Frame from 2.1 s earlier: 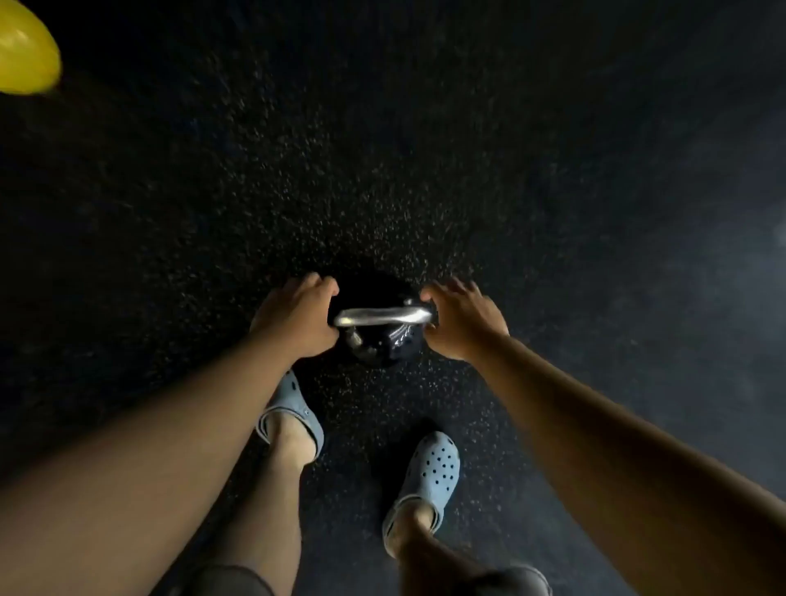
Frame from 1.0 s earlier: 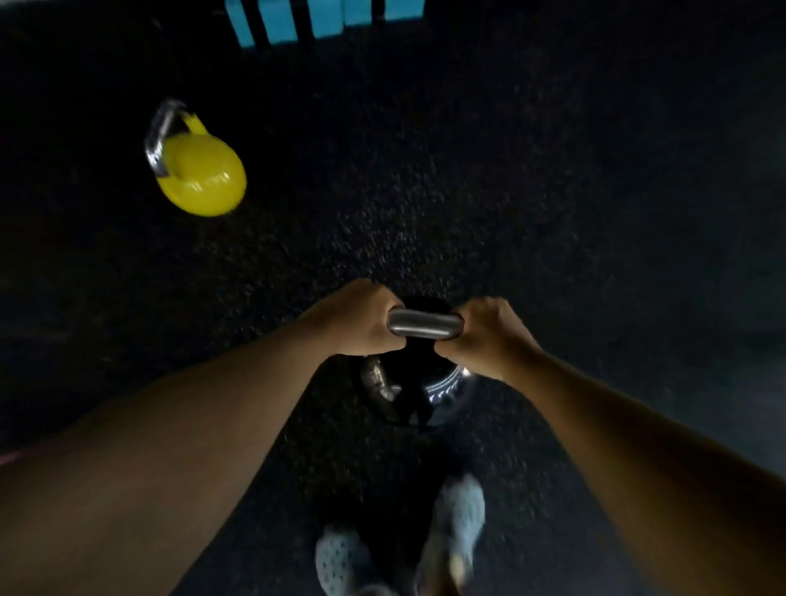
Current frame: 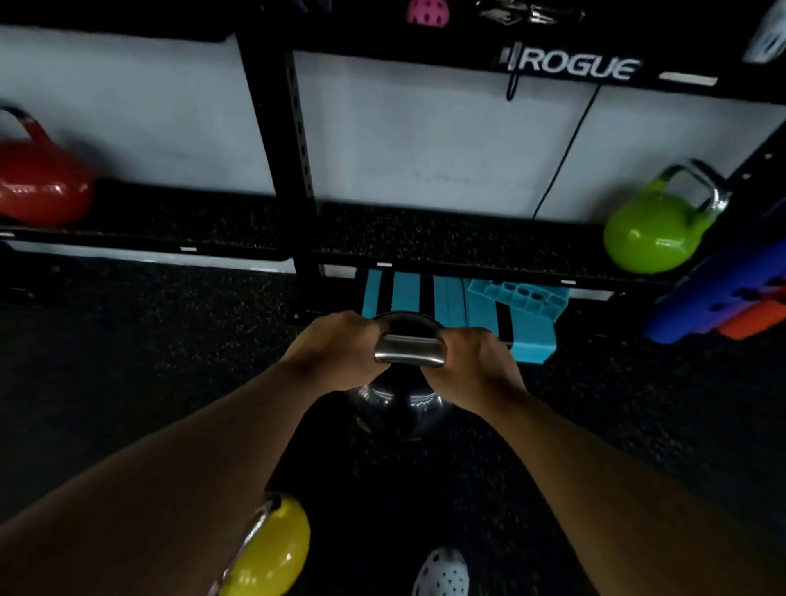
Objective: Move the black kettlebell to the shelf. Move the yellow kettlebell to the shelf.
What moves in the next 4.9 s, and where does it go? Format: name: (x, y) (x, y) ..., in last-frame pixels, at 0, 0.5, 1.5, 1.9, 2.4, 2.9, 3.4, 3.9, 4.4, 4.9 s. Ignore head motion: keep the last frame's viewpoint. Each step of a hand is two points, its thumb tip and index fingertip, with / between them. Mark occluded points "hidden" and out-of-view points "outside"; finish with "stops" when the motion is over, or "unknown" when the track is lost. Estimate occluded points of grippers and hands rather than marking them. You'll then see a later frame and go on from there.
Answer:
black kettlebell: (403, 386) (399, 242) (387, 202) (387, 206) (383, 202) stops
yellow kettlebell: (268, 549) (268, 549) (268, 549) (268, 549) (268, 549) (268, 549) (268, 549) (262, 538) (256, 498) (190, 338)
left hand: (383, 341)/(381, 333) (381, 212)/(383, 200) (379, 158)/(378, 156) (380, 161)/(378, 156) (348, 170)/(347, 143) (216, 361)/(216, 343) (198, 589)/(197, 562) (240, 572)/(234, 570) (202, 501)/(197, 503) (141, 311)/(126, 309)
right hand: (427, 349)/(431, 350) (415, 210)/(414, 205) (406, 162)/(408, 160) (405, 162)/(409, 160) (381, 142)/(378, 128) (254, 309)/(249, 304) (245, 511)/(235, 509) (267, 528)/(261, 516) (235, 470)/(244, 456) (176, 305)/(196, 296)

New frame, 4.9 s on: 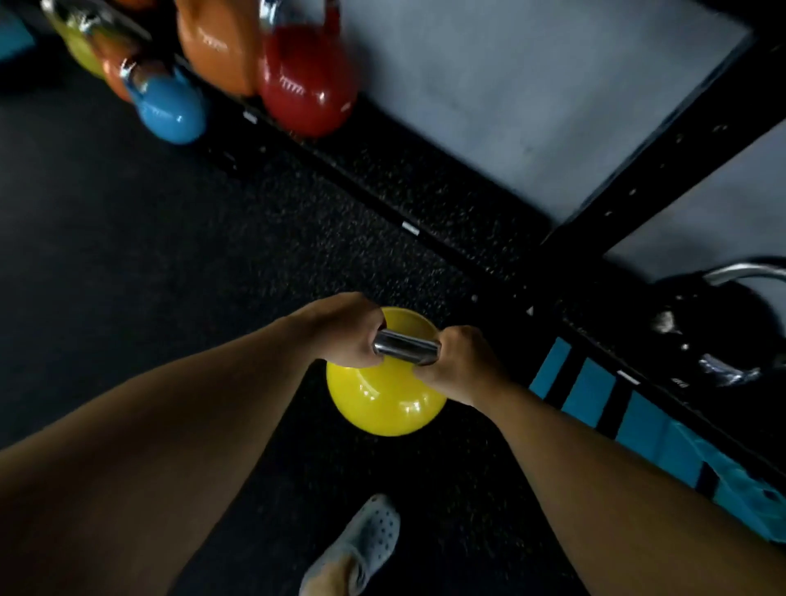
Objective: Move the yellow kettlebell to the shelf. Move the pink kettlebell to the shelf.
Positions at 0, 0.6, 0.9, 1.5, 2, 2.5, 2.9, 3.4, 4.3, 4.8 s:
yellow kettlebell: (387, 375) (462, 202) (476, 183) (486, 184) (488, 181) (487, 172) stops
left hand: (374, 357)/(360, 348) (449, 153)/(445, 148) (468, 140)/(470, 133) (500, 125)/(502, 117) (507, 117)/(513, 111) (463, 113)/(480, 86) (227, 185)/(241, 183) outside outside outside
right hand: (413, 370)/(441, 373) (496, 171)/(507, 172) (509, 157)/(516, 156) (540, 146)/(542, 135) (549, 142)/(552, 133) (495, 102)/(507, 76) (295, 155)/(299, 166) outside outside outside

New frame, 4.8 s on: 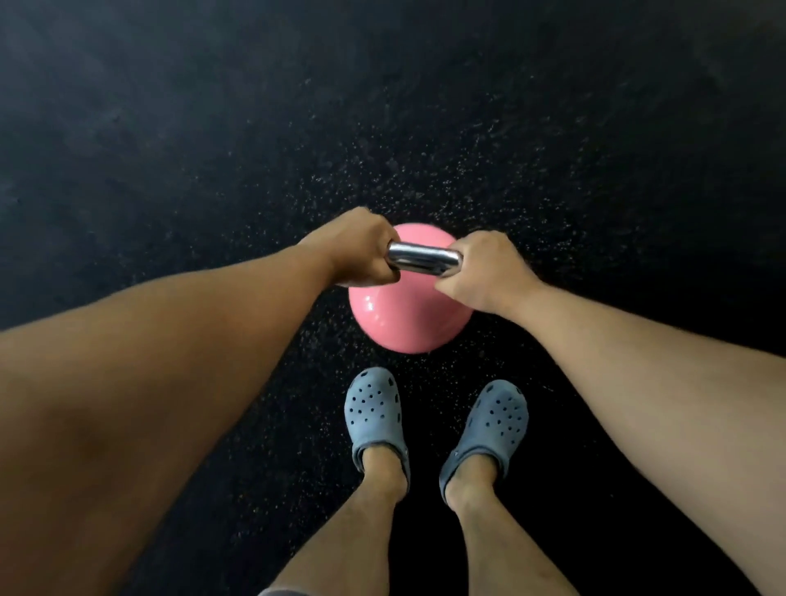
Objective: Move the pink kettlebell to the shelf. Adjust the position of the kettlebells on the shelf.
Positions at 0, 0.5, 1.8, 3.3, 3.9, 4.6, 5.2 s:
pink kettlebell: (411, 290) (774, 408) outside outside outside stops
left hand: (386, 272)/(380, 271) outside outside outside unknown
right hand: (443, 282)/(458, 285) outside outside outside unknown

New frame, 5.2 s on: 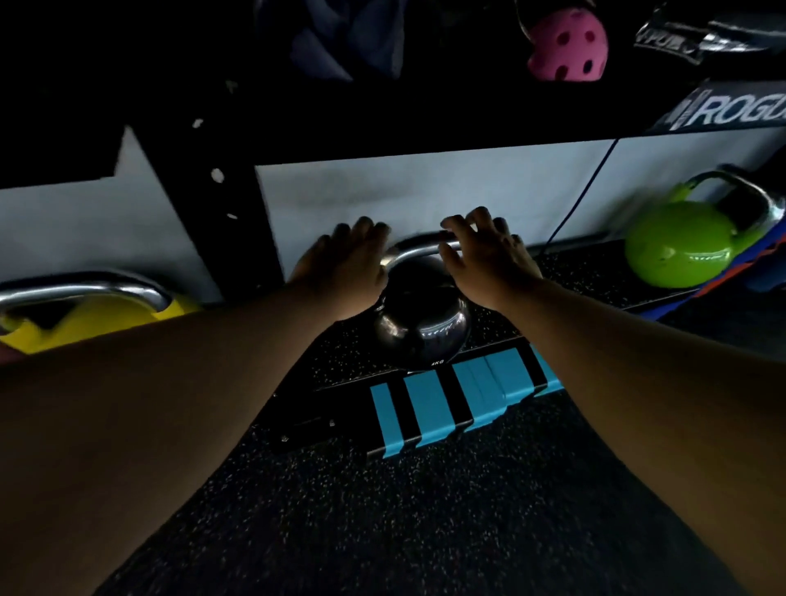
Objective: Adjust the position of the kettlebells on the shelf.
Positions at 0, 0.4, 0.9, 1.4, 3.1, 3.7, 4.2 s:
black kettlebell: (420, 315) (426, 317) (404, 311) (405, 314) (395, 314) (395, 298) (395, 298)
left hand: (385, 267)/(385, 233) (424, 231)/(419, 246) (398, 217)/(391, 220) (389, 216)/(358, 214) (394, 205)/(373, 205) (359, 313)/(358, 307) (122, 342)/(132, 297)
right hand: (445, 246)/(447, 224) (442, 239)/(441, 235) (425, 230)/(442, 254) (437, 229)/(419, 243) (424, 229)/(405, 225) (427, 273)/(429, 261) (173, 332)/(182, 333)

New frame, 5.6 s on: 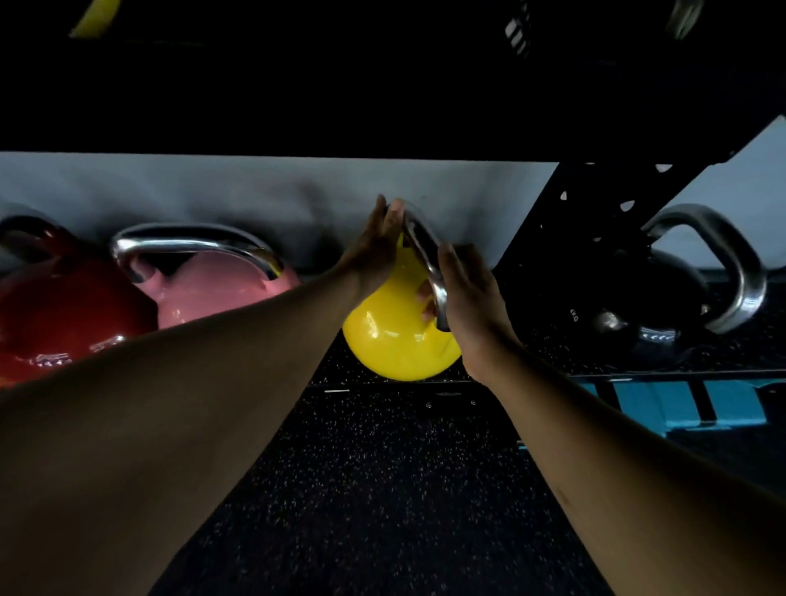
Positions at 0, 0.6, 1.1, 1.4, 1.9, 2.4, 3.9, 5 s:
yellow kettlebell: (400, 320) (388, 317) (385, 319) (383, 321) (386, 315) (357, 308) stops
pink kettlebell: (221, 290) (221, 290) (221, 290) (221, 290) (221, 290) (261, 317) (257, 323) (258, 324)
right hand: (446, 242)/(434, 264) (426, 241)/(417, 222) unknown

